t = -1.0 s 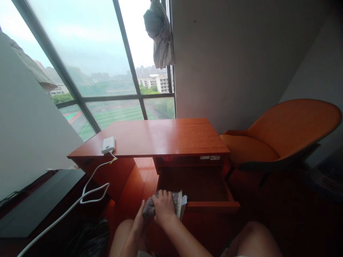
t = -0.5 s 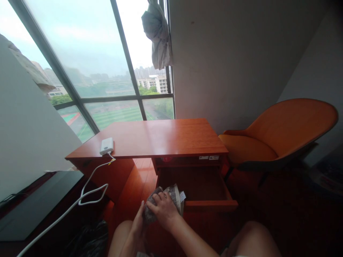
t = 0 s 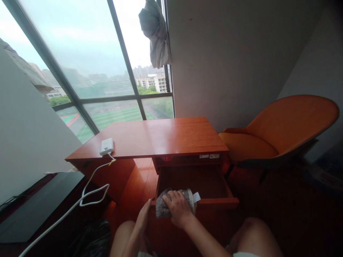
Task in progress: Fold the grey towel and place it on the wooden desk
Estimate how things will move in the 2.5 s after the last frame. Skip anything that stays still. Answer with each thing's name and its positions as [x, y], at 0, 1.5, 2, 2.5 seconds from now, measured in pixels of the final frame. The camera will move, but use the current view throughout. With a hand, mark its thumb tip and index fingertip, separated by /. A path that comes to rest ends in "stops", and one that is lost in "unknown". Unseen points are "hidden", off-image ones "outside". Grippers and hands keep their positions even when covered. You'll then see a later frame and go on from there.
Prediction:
grey towel: [175, 203] [177, 206] [168, 204] [203, 203]
right hand: [172, 213]/[163, 198] [162, 228]/[164, 197] [156, 215]/[153, 200] [194, 211]/[186, 197]

